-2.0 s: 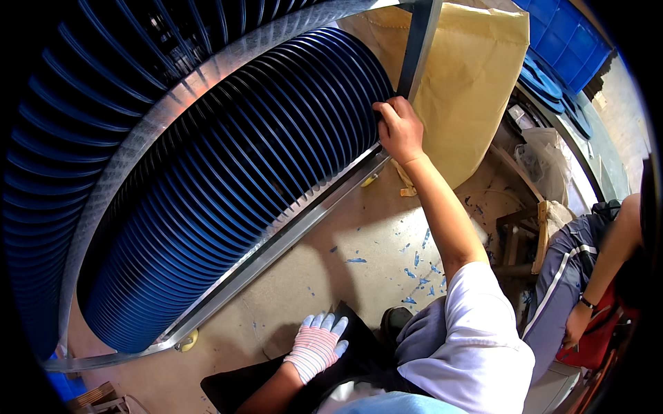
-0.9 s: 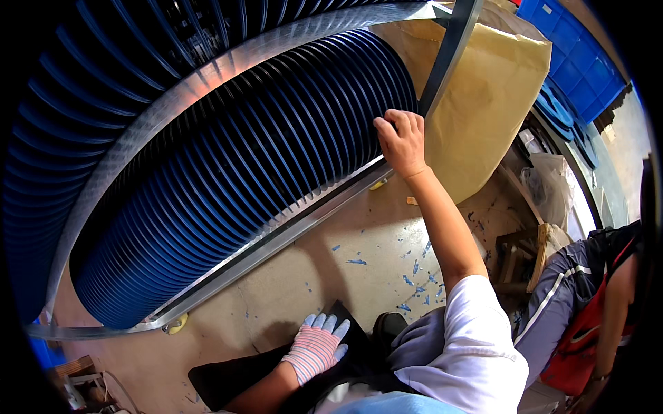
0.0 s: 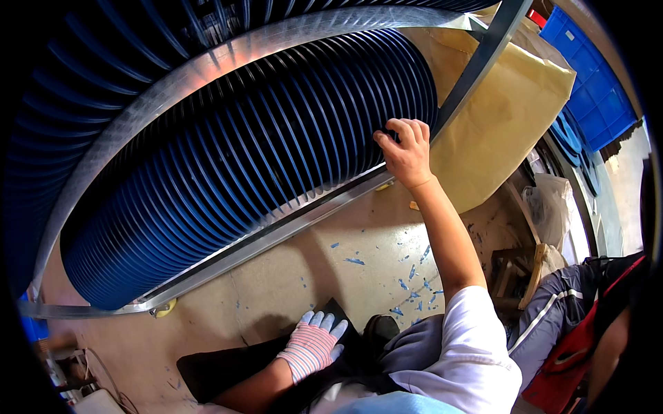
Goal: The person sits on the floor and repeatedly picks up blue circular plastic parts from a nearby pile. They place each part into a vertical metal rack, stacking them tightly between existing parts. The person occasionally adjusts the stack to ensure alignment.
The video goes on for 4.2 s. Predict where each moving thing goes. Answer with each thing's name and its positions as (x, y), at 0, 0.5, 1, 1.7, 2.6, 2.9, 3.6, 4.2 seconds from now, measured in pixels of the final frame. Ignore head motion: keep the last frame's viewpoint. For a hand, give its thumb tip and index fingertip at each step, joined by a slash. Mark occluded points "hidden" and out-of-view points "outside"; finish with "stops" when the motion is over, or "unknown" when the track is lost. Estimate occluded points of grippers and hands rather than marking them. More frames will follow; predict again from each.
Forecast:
left hand: (340, 346)/(342, 321) (339, 347)/(342, 320) (340, 347)/(342, 321) (344, 343)/(346, 318) (347, 322)/(350, 295) (340, 325)/(342, 298) (344, 326)/(346, 301) (347, 325)/(350, 300)
right hand: (383, 139)/(378, 135) (371, 144)/(364, 140) (359, 151)/(360, 147) (340, 155)/(340, 159) (332, 163)/(316, 157) (316, 167)/(319, 166) (295, 177)/(299, 179) (274, 191)/(282, 191)

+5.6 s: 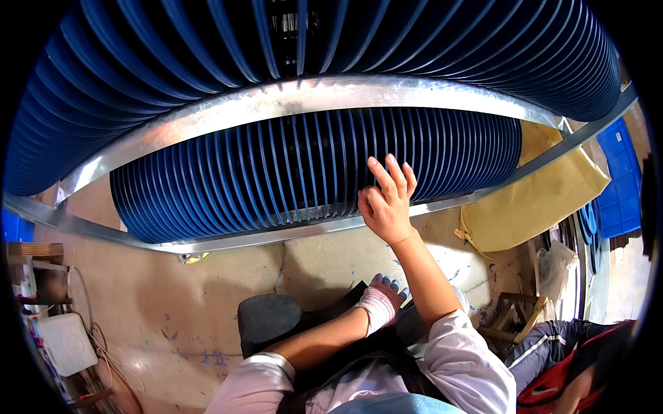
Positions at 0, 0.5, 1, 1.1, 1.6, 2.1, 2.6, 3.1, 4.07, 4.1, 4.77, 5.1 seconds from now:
left hand: (395, 313)/(399, 294) (395, 309)/(397, 296) (398, 307)/(402, 291) (401, 302)/(403, 289) (397, 264)/(399, 254) (390, 254)/(401, 250) (386, 248)/(397, 246) (382, 244)/(396, 243) (371, 240)/(380, 230) (369, 240)/(379, 229) (378, 244)/(376, 229) (359, 232)/(365, 219)
right hand: (364, 192)/(367, 196) (353, 194)/(359, 197) (341, 196)/(343, 196) (337, 196)/(342, 197) (327, 197)/(325, 197) (315, 195)/(309, 197) (298, 196)/(297, 199) (286, 200)/(292, 201) (263, 198)/(255, 198) (263, 199)/(254, 199) (244, 202)/(236, 203) (231, 203)/(232, 204)

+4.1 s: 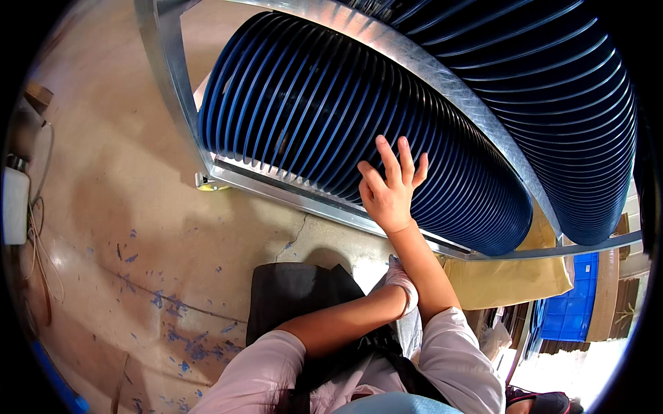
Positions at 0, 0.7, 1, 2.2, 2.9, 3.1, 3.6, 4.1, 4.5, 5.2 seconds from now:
left hand: (400, 251)/(412, 247) (402, 258)/(406, 245) (399, 241)/(410, 233) (391, 225)/(407, 217) (379, 212)/(401, 205) (372, 210)/(399, 200) (370, 206)/(395, 195) (372, 201)/(392, 192) (403, 213)/(395, 200) (399, 233)/(399, 208)
right hand: (367, 175)/(364, 171) (352, 167)/(348, 164) (339, 161)/(347, 163) (306, 139)/(316, 140) (292, 127)/(301, 127) (287, 123)/(294, 122) (272, 109)/(282, 109) (265, 102)/(262, 98) (250, 93)/(253, 86) (214, 103)/(219, 82)

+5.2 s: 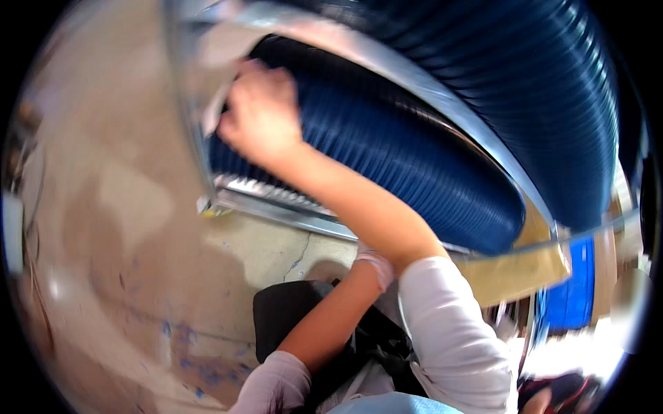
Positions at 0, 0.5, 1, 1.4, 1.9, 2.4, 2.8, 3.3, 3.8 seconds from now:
row of blue plastic discs: (368, 140) (392, 183) (422, 192) (440, 196) (444, 199) (437, 196) (432, 193) (429, 191) (437, 197)
left hand: (403, 245)/(401, 222) (405, 284)/(406, 267) (389, 311)/(394, 289) (388, 306)/(392, 291) (449, 228)/(467, 210) (454, 227)/(465, 203) (452, 225)/(467, 205) (452, 219)/(470, 200) (446, 185)/(456, 160)
right hand: (224, 119)/(230, 97) (320, 165)/(342, 121) (452, 202)/(474, 182) (476, 212)/(491, 199) (490, 221)/(501, 216) (494, 219)/(505, 213) (491, 213)/(502, 203) (480, 224)/(496, 213) (486, 220)/(500, 211)

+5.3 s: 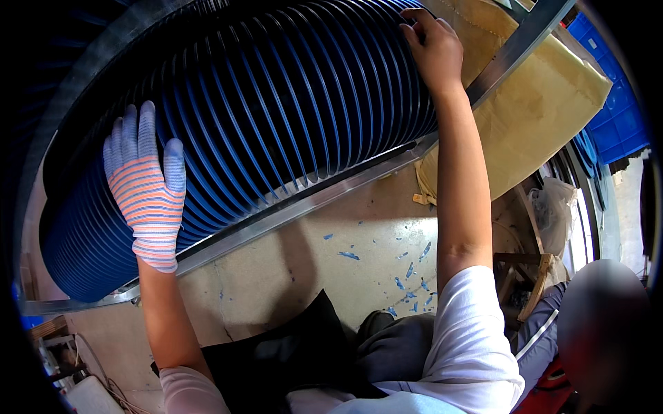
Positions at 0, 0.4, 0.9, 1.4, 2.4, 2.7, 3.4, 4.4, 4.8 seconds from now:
right hand: (402, 25)/(405, 18) (404, 25)/(406, 18) (403, 25)/(404, 16) (404, 26)/(409, 20) (407, 28)/(410, 25) (407, 29)/(408, 21) (415, 22)/(419, 12) (412, 22)/(414, 18) (411, 29)/(417, 22)

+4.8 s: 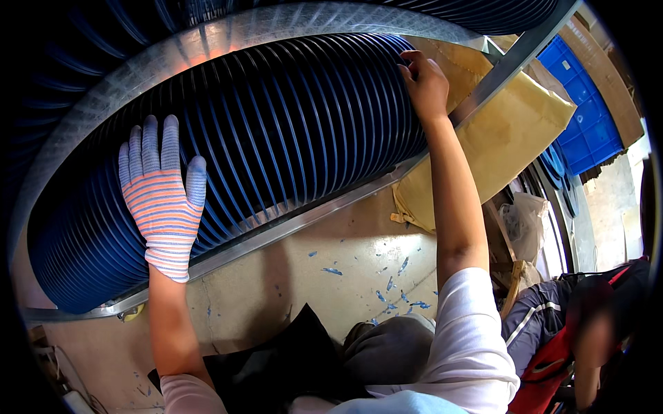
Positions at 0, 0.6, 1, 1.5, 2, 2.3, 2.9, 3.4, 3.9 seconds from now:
right hand: (400, 65)/(406, 59) (399, 62)/(405, 56) (400, 62)/(408, 59) (401, 62)/(408, 60) (402, 65)/(409, 64) (410, 70)/(424, 65) (382, 52)/(389, 48) (377, 53)/(378, 46) (374, 50)/(377, 45)

